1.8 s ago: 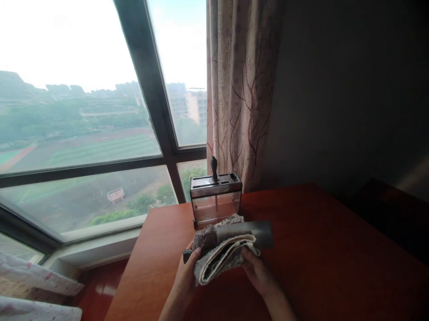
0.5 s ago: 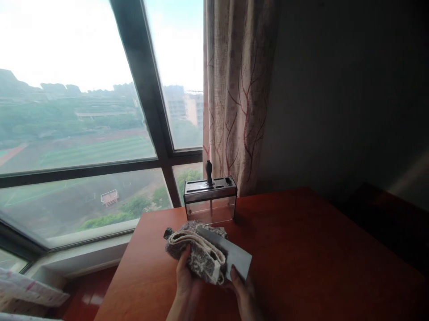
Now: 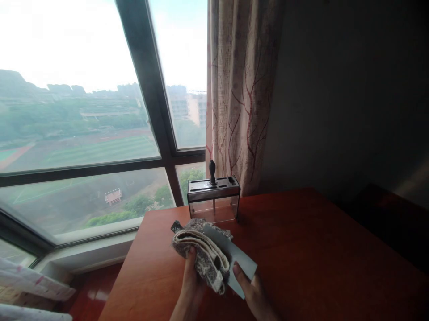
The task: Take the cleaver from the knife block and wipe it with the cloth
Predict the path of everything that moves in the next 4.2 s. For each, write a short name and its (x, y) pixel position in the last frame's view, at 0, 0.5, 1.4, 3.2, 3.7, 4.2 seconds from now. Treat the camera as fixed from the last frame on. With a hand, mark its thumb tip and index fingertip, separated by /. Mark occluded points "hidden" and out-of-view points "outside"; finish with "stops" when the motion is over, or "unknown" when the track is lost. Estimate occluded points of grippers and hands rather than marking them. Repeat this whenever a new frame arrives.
steel cleaver: (227, 250) (212, 262) (215, 260) (227, 254) (222, 255) (219, 253)
gray patterned cloth: (201, 253) (199, 256) (189, 252) hidden hidden (185, 250)
left hand: (196, 245)/(203, 241) (194, 246)/(199, 241) (183, 241)/(187, 236) unknown
right hand: (236, 267)/(232, 266) (222, 298)/(223, 301) (233, 295)/(248, 309) (259, 250)/(262, 264) (254, 259)/(254, 280) (241, 268)/(245, 293)

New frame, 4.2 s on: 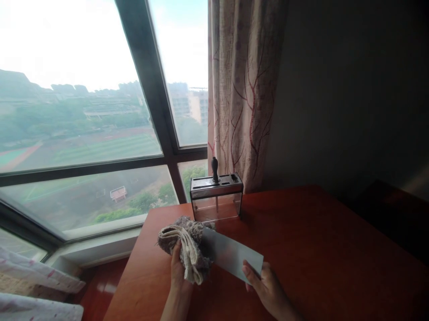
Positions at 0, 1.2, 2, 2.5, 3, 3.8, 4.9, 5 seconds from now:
steel cleaver: (223, 251) (224, 253) (232, 250) (226, 253) (224, 251) (226, 253) (222, 256) (223, 257)
left hand: (184, 242)/(188, 235) (186, 239)/(190, 236) (175, 242)/(181, 231) (183, 242)/(186, 231) (192, 243)/(197, 234) (184, 242)/(188, 231) (180, 243)/(183, 236) (177, 243)/(181, 235)
right hand: (245, 267)/(250, 291) (245, 266)/(251, 290) (258, 260)/(264, 289) (247, 270)/(247, 285) (242, 272)/(245, 292) (244, 269)/(245, 279) (239, 275)/(245, 299) (241, 275)/(246, 299)

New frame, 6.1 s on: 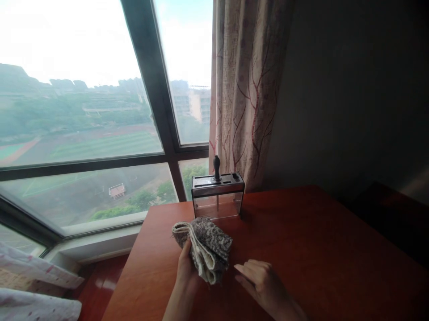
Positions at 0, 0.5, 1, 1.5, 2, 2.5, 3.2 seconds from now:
steel cleaver: (230, 264) (229, 262) (231, 259) (230, 258) (222, 256) (226, 250) (225, 251)
right hand: (238, 276)/(237, 279) (238, 270)/(237, 274) (239, 266)/(239, 270) (239, 265)/(239, 268) (235, 276)/(241, 292) (239, 264)/(240, 289) (234, 269)/(234, 291)

